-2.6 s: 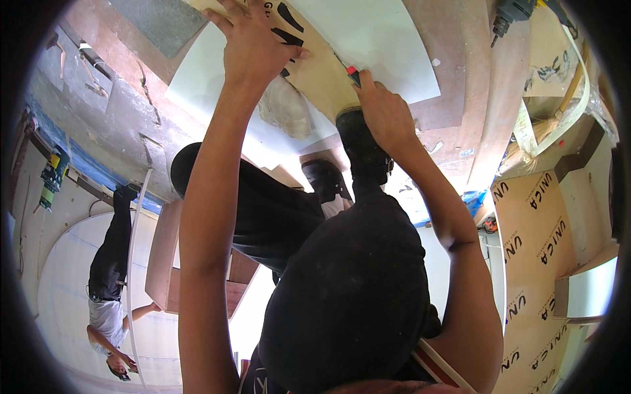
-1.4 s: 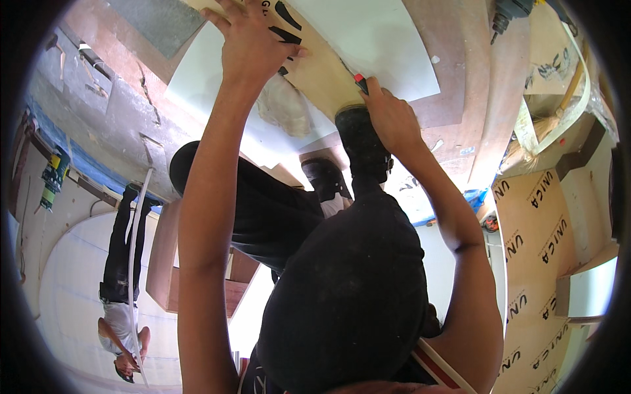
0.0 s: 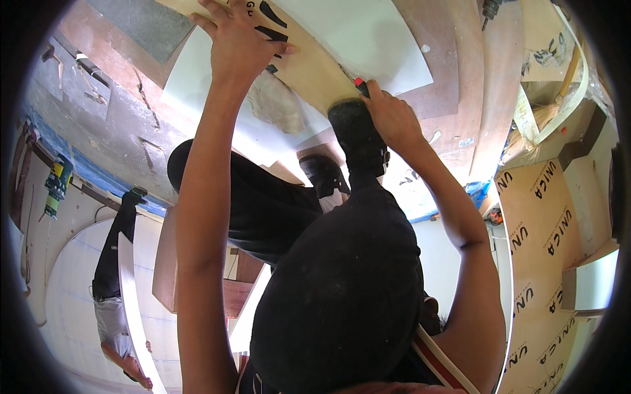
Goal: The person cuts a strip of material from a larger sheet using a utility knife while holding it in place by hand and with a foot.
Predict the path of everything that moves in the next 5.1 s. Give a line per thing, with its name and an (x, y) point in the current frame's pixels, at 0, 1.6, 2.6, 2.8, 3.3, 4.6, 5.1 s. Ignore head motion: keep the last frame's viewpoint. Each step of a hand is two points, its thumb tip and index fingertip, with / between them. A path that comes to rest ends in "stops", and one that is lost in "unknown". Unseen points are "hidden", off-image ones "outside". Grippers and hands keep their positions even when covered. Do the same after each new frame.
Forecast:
red and black utility knife: (361, 86) (375, 100) (386, 116) (387, 118) (400, 132) (335, 53) (340, 60)
right hand: (365, 98)/(374, 95) (378, 113)/(386, 107) (389, 127)/(398, 124) (390, 128)/(399, 125) (399, 139)/(408, 134) (340, 69)/(350, 65) (343, 75)/(356, 74)

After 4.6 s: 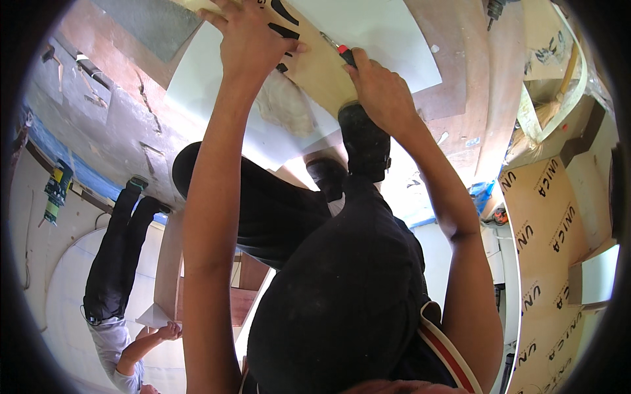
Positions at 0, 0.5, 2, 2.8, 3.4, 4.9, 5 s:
red and black utility knife: (345, 53) (350, 60) (367, 82) (378, 94) (383, 102) (397, 124) (397, 125)
right hand: (350, 69)/(360, 65) (354, 76)/(366, 74) (373, 96)/(383, 95) (382, 105)/(391, 105) (387, 115)/(396, 112) (401, 135)/(410, 133) (402, 137)/(411, 136)

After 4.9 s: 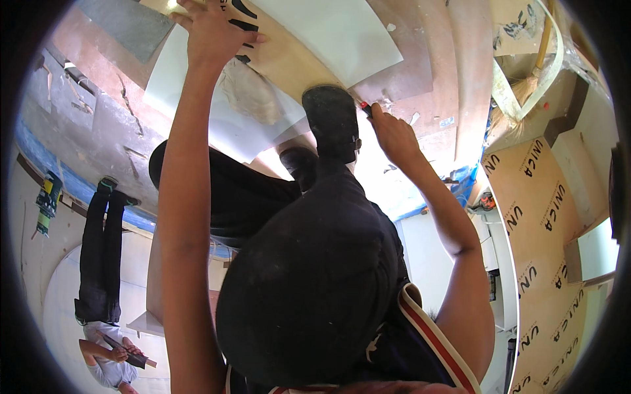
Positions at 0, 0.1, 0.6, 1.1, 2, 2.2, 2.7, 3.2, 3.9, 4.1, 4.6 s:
red and black utility knife: (366, 108) (366, 109) (383, 99) (315, 46) (314, 54) (315, 56) (324, 65) (339, 81) (351, 93) (363, 107) (360, 106)
right hand: (370, 119)/(379, 117) (371, 121)/(380, 119) (384, 112)/(389, 99) (315, 57)/(326, 48) (318, 63)/(330, 64) (320, 66)/(331, 66) (329, 76)/(339, 75) (342, 90)/(353, 89) (353, 104)/(362, 101) (364, 116)/(372, 113) (364, 115)/(371, 113)

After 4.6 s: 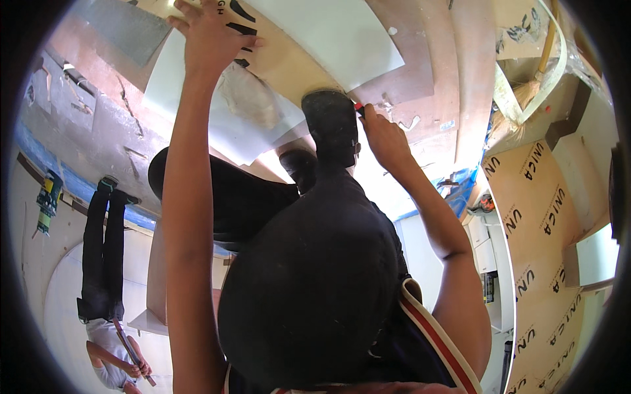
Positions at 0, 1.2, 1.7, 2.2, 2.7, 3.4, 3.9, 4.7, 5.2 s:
red and black utility knife: (360, 109) (307, 48) (304, 49) (313, 59) (324, 69) (347, 92) (360, 107) (351, 76) (305, 48)
right hand: (364, 119)/(371, 117) (309, 58)/(323, 59) (306, 61)/(321, 61) (316, 70)/(331, 69) (326, 79)/(339, 79) (349, 102)/(360, 101) (360, 116)/(371, 116) (345, 87)/(363, 89) (305, 58)/(322, 58)

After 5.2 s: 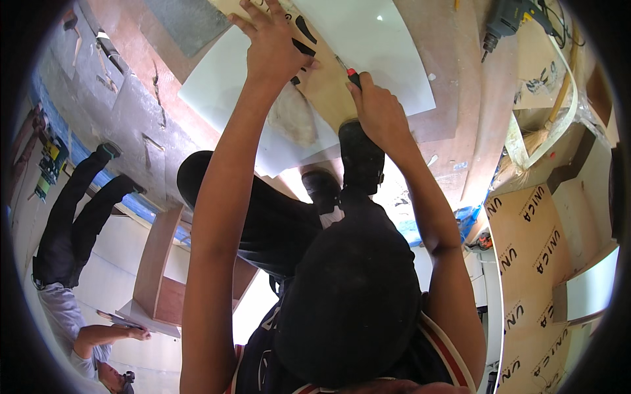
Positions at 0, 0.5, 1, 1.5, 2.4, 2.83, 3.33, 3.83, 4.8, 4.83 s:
red and black utility knife: (353, 77) (356, 84) (372, 106) (388, 137) (375, 89) (351, 73) (354, 81) (365, 101) (388, 141) (388, 141)
left hand: (317, 62)/outside (319, 58)/outside (318, 58)/outside (314, 57)/outside (316, 59)/outside (318, 60)/outside (314, 59)/(277, 15) (313, 56)/outside stops
right hand: (352, 86)/(365, 89) (358, 95)/(370, 98) (372, 116)/(383, 117) (386, 146)/(397, 148) (373, 100)/(386, 102) (349, 84)/(363, 86) (353, 93)/(367, 94) (368, 113)/(379, 115) (388, 149)/(397, 150) (388, 149)/(397, 150)

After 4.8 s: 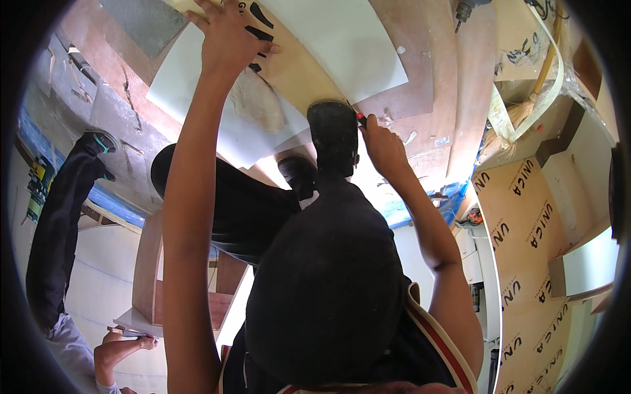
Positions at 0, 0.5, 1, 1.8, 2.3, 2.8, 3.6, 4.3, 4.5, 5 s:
red and black utility knife: (362, 119) (369, 126) (456, 178) (445, 142) (397, 118) (414, 47) (399, 66) (402, 56) (410, 49) (397, 96)
white laminate sheet: (275, 65) (275, 65) (275, 65) (275, 65) (275, 65) (281, 72) (281, 75) (267, 62) (277, 55) (270, 45)
long tan board with black lettering: (269, 44) (269, 44) (269, 44) (269, 44) (309, 84) (307, 90) (295, 106) (285, 107) (292, 98) (295, 83)
left hand: (277, 42)/outside (277, 42)/outside (282, 36)/outside (258, 47)/(238, 28) (346, 111)/(288, 95) (342, 96)/(273, 84) (321, 113)/(259, 96) (217, 142)/(196, 154) (227, 134)/(216, 138) (246, 147)/(234, 146)
right hand: (363, 128)/(373, 128) (370, 138)/(380, 139) (441, 167)/(446, 166) (432, 138)/(428, 129) (384, 121)/(376, 105) (403, 49)/(407, 34) (388, 76)/(406, 52) (387, 68)/(394, 47) (396, 60)/(402, 41) (391, 99)/(394, 86)

